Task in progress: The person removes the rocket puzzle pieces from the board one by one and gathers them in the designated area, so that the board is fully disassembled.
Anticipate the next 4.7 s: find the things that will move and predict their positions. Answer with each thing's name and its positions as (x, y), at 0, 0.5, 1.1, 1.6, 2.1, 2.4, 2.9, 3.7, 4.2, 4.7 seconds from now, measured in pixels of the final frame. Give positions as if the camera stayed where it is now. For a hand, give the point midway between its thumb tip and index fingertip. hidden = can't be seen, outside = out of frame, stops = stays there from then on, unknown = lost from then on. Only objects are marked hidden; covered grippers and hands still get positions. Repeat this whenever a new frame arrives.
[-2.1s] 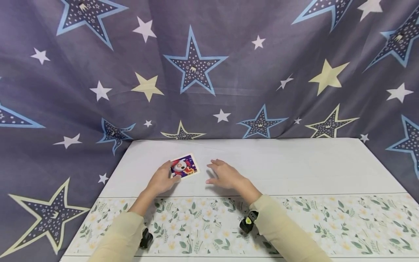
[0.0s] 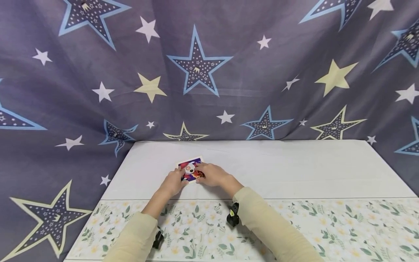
square wooden puzzle board: (192, 170) (201, 173) (206, 174) (212, 178) (218, 183) (220, 184) (222, 187) (225, 189) stops
purple corner puzzle piece: (198, 161) (208, 164) (213, 165) (220, 169) (226, 174) (227, 175) (230, 177) (233, 179) stops
red, white and purple puzzle piece: (191, 164) (201, 167) (205, 168) (212, 170) (218, 175) (220, 177) (222, 179) stops
left hand: (183, 174) (191, 176) (196, 177) (202, 181) (207, 187) (209, 189) (212, 191) (215, 193) (216, 192) (223, 195)
right hand: (191, 174) (201, 175) (207, 178) (215, 183) (221, 188) (224, 189) (227, 191) (230, 194) stops

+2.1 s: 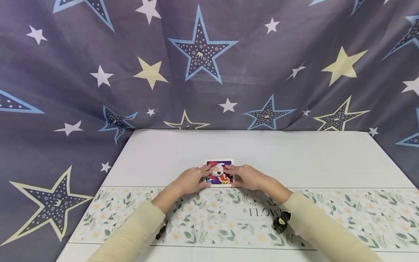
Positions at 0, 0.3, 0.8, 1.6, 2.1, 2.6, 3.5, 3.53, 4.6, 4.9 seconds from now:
square wooden puzzle board: (219, 172) (221, 174) (224, 177) (227, 179) stops
purple corner puzzle piece: (227, 164) (229, 165) (231, 167) (235, 169) stops
red, white and purple puzzle piece: (219, 165) (221, 167) (224, 169) (227, 171) stops
left hand: (208, 177) (210, 178) (213, 180) (216, 183) (217, 182) (224, 185) stops
right hand: (223, 177) (225, 179) (228, 181) (231, 184) (231, 184) (231, 184) (233, 182) (233, 181) (230, 172) (230, 172)

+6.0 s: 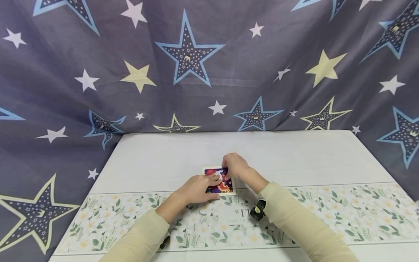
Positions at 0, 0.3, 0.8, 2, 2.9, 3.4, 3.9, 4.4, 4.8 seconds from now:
purple corner puzzle piece: (225, 171) (226, 171) (226, 170) (224, 170) (227, 169) (237, 172) (252, 173) (267, 174) (275, 173)
right hand: (221, 173) (221, 174) (220, 172) (218, 170) (223, 167) (232, 168) (247, 167) (260, 167) (269, 167)

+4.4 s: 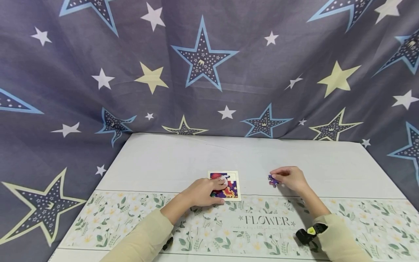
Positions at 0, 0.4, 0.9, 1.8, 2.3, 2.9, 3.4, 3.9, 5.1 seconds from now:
purple corner puzzle piece: (274, 180) (283, 180) (286, 179) stops
right hand: (267, 174) (276, 174) (280, 173) (281, 172) (281, 172) (275, 167) (252, 167) (237, 169) (224, 175)

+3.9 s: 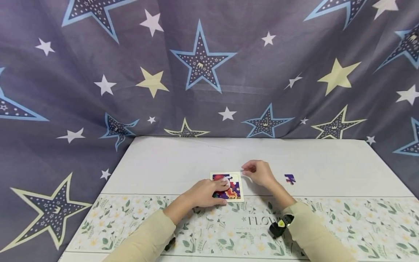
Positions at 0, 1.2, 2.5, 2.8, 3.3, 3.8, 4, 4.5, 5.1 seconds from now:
red, white and purple puzzle piece: (226, 177) (226, 177) (226, 177) (226, 177) (226, 177) (226, 177) (227, 176) (233, 170) (241, 176)
right hand: (239, 170) (226, 176) (224, 175) (224, 175) (223, 175) (223, 175) (223, 174) (231, 167) (239, 172)

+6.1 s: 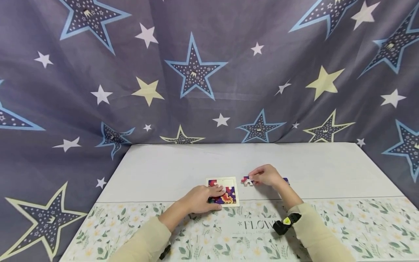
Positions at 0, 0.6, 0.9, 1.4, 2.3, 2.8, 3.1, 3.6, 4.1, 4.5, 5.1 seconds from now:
red, white and purple puzzle piece: (248, 180) (255, 181) (259, 180) (265, 182) (267, 183) stops
right hand: (245, 176) (252, 176) (255, 176) (261, 176) (264, 178) (264, 177) (264, 177) (248, 178) (231, 183) (223, 188) (223, 189)

